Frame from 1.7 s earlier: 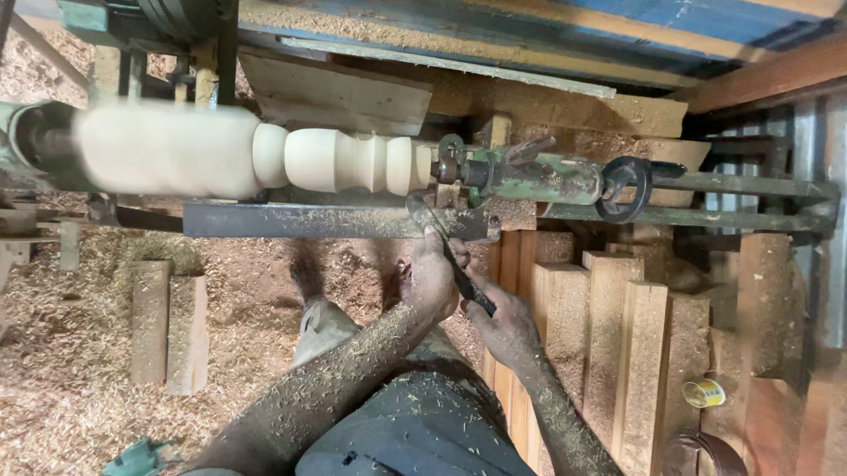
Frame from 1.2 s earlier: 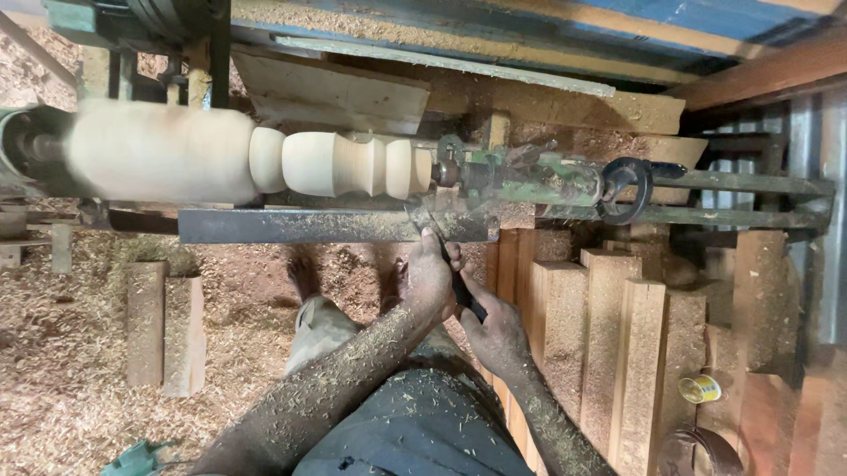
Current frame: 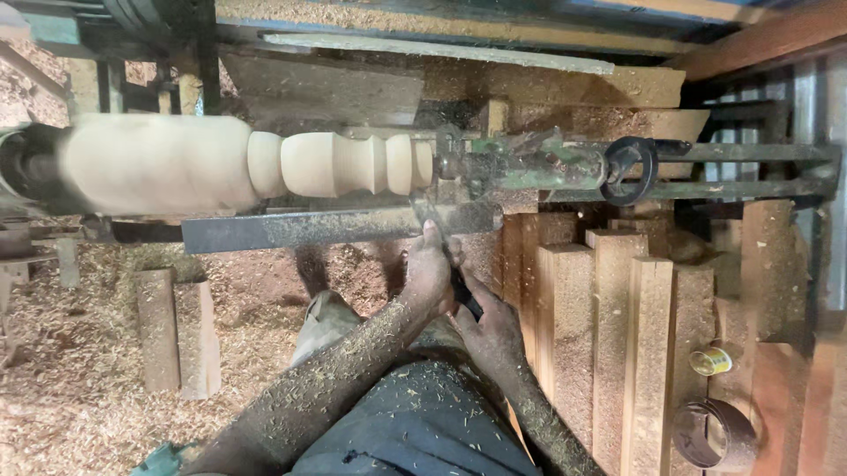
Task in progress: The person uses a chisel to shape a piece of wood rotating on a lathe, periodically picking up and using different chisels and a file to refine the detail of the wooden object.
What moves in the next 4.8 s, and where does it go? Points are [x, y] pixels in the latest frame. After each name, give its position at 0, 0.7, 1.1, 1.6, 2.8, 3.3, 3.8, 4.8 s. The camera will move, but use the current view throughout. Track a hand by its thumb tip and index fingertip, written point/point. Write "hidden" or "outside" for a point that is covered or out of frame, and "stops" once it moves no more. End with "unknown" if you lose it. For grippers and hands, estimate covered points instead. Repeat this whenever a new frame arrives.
narrow dark metal gouge: [447, 259] [447, 264] [447, 264] [426, 280] [385, 272] [385, 268] [387, 268] [411, 279]
left hand: [428, 224]/[447, 237] [433, 222]/[450, 240] [435, 218]/[452, 247] [420, 252]/[438, 265] [383, 230]/[401, 261] [380, 228]/[401, 255] [374, 226]/[392, 249] [368, 228]/[393, 241]
right hand: [459, 309]/[466, 265] [443, 313]/[464, 275] [436, 314]/[461, 276] [399, 336]/[431, 308] [374, 326]/[366, 327] [376, 324]/[367, 326] [389, 317]/[382, 322] [423, 296]/[425, 311]

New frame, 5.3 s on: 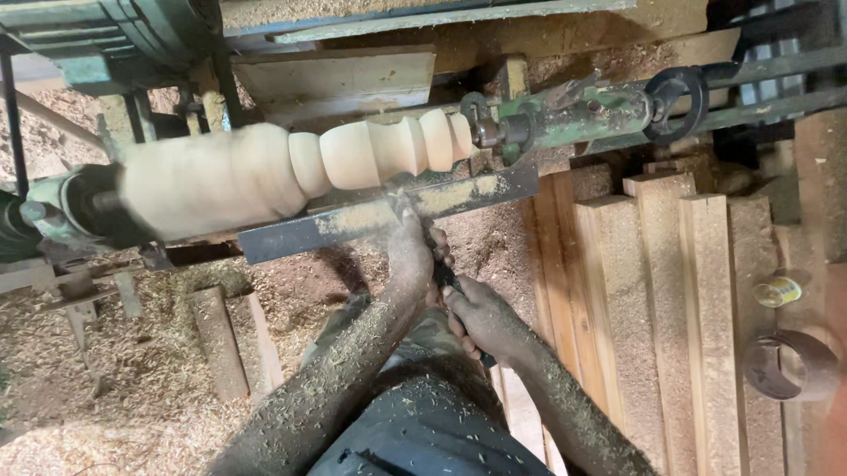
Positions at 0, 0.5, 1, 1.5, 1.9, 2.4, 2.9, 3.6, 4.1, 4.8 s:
narrow dark metal gouge: [438, 268] [424, 266] [425, 265] [427, 263] [425, 262] [433, 263] [472, 235] [508, 243] [510, 242] [537, 239]
left hand: [406, 212]/[429, 226] [409, 214]/[433, 236] [426, 219]/[446, 244] [429, 214]/[448, 242] [420, 210]/[440, 236] [402, 204]/[428, 220] [417, 199]/[445, 209] [494, 202]/[511, 211] [493, 199]/[510, 212] [496, 189]/[528, 208]
right hand: [448, 290]/[436, 304] [424, 302]/[416, 312] [416, 309]/[407, 307] [422, 307]/[414, 307] [422, 304]/[411, 306] [440, 285]/[438, 300] [485, 248]/[479, 259] [525, 266]/[520, 289] [524, 268]/[516, 284] [551, 250]/[547, 271]

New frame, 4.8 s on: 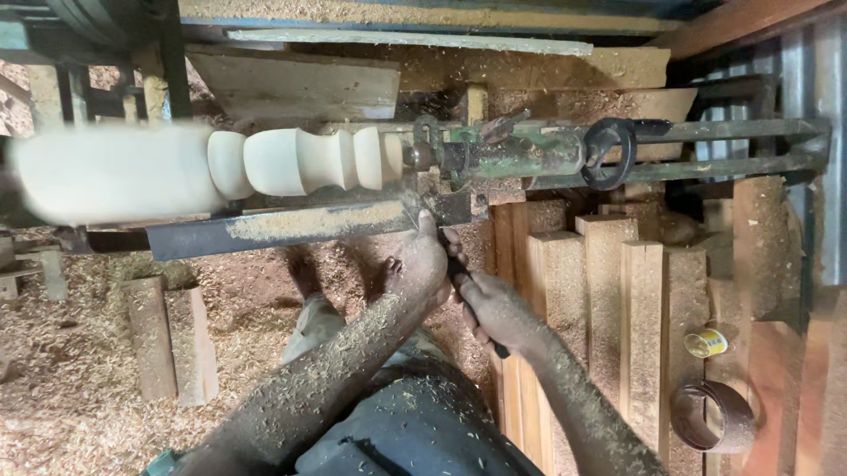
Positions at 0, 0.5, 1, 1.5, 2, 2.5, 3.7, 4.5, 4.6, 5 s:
narrow dark metal gouge: [454, 268] [432, 267] [427, 266] [471, 263] [443, 272] [413, 278] [412, 276] [409, 267] stops
left hand: [421, 213]/[449, 236] [419, 217]/[436, 243] [418, 212]/[434, 241] [431, 208]/[464, 224] [404, 229]/[428, 232] [381, 221]/[401, 236] [386, 219]/[404, 239] [392, 219]/[410, 236] stops
right hand: [466, 282]/[460, 303] [443, 293]/[433, 309] [432, 290]/[422, 308] [478, 269]/[481, 295] [456, 295]/[458, 317] [422, 298]/[420, 323] [422, 300]/[419, 324] [417, 302]/[412, 322] [432, 294]/[429, 317] [428, 291]/[425, 317]

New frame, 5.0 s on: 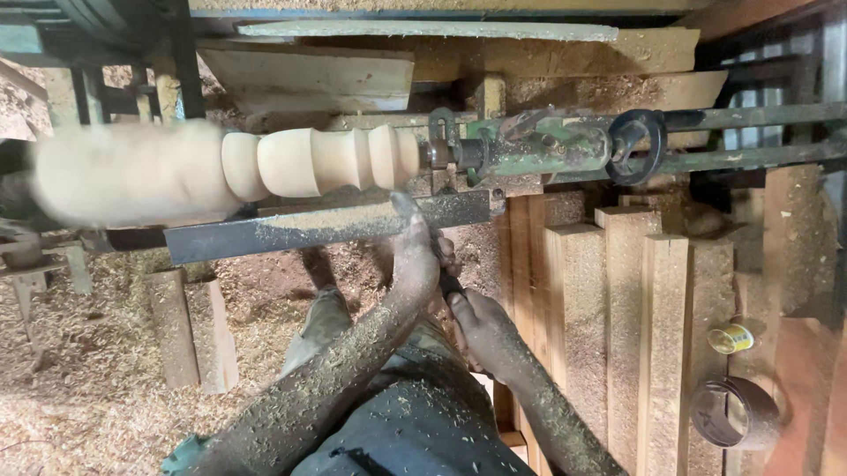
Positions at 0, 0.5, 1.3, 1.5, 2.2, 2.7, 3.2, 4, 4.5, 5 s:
narrow dark metal gouge: [443, 272] [430, 268] [448, 264] [439, 266] [422, 263] [419, 261] [421, 256] [429, 257] [441, 259] [432, 269]
left hand: [415, 218]/[438, 239] [415, 215]/[436, 245] [414, 217]/[437, 230] [405, 210]/[435, 238] [412, 211]/[430, 236] [411, 207]/[430, 240] [419, 212]/[442, 238] [431, 209]/[449, 240] stops
right hand: [457, 297]/[454, 324] [438, 304]/[429, 325] [465, 285]/[466, 312] [455, 292]/[454, 318] [426, 298]/[417, 321] [422, 297]/[412, 320] [417, 298]/[406, 312] [423, 302]/[412, 310] [444, 301]/[433, 308] [427, 307]/[420, 318]

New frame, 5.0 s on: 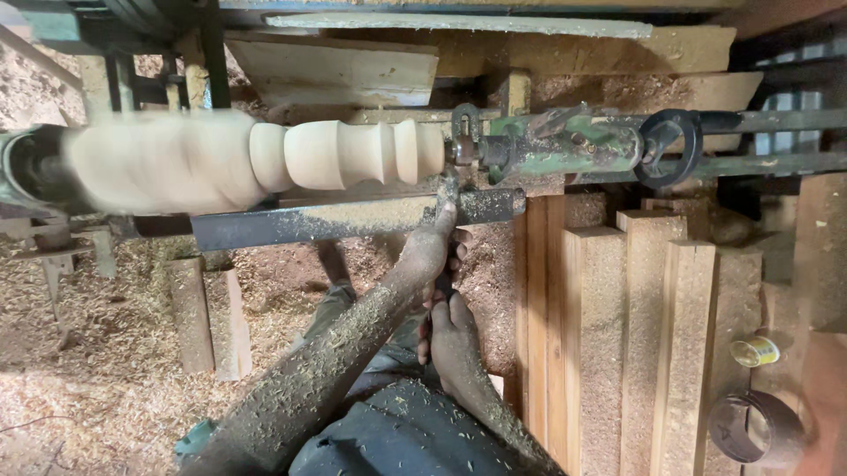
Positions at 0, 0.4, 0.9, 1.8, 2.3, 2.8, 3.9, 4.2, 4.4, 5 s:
narrow dark metal gouge: [445, 262] [351, 343] outside outside hidden hidden hidden hidden hidden hidden
wide flat chisel with wooden handle: hidden hidden outside outside outside [430, 334] [559, 204] [557, 200] [551, 205] [491, 242]
left hand: [450, 208]/[464, 243] [185, 294]/[236, 286] outside outside outside [379, 294]/[405, 285] [507, 197]/[524, 230] [509, 196]/[528, 228] [501, 197]/[520, 229] [450, 211]/[475, 227]
right hand: [437, 300]/[429, 310] [375, 387]/[390, 354] outside outside [114, 394]/[59, 370] [447, 370]/[453, 333] [580, 227]/[567, 203] [581, 225]/[567, 203] [569, 238]/[562, 216] [504, 281]/[509, 254]

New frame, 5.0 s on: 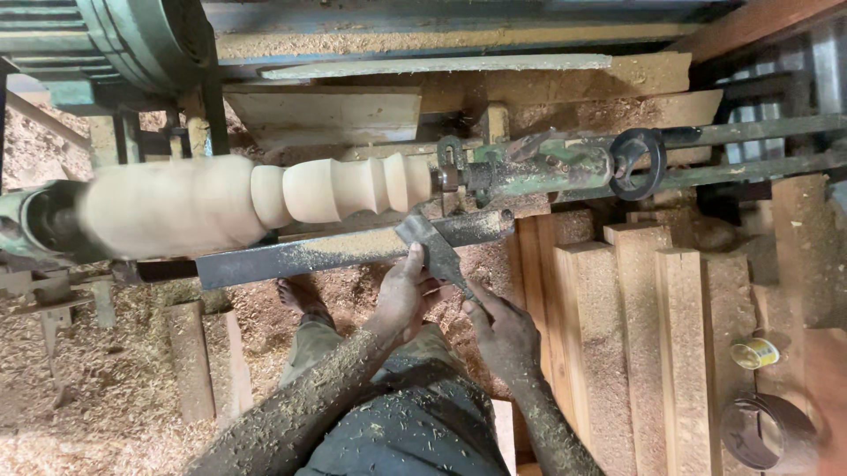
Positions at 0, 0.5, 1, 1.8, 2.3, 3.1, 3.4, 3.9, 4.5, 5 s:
wide flat chisel with wooden handle: [449, 268] [434, 270] [419, 273] [438, 261] [443, 261] [430, 262] stops
left hand: [413, 244]/[440, 256] [399, 244]/[433, 250] [392, 241]/[425, 255] [411, 237]/[443, 249] [409, 242]/[426, 256] [407, 234]/[434, 247] [413, 232]/[432, 252] [409, 235]/[435, 246] stops
right hand: [467, 303]/[472, 277] [452, 303]/[457, 283] [430, 312]/[437, 281] [453, 306]/[458, 281] [463, 299]/[466, 276] [436, 307]/[445, 280] [430, 312]/[443, 290] [444, 304]/[450, 278] [452, 298]/[454, 277] [436, 312]/[444, 289]

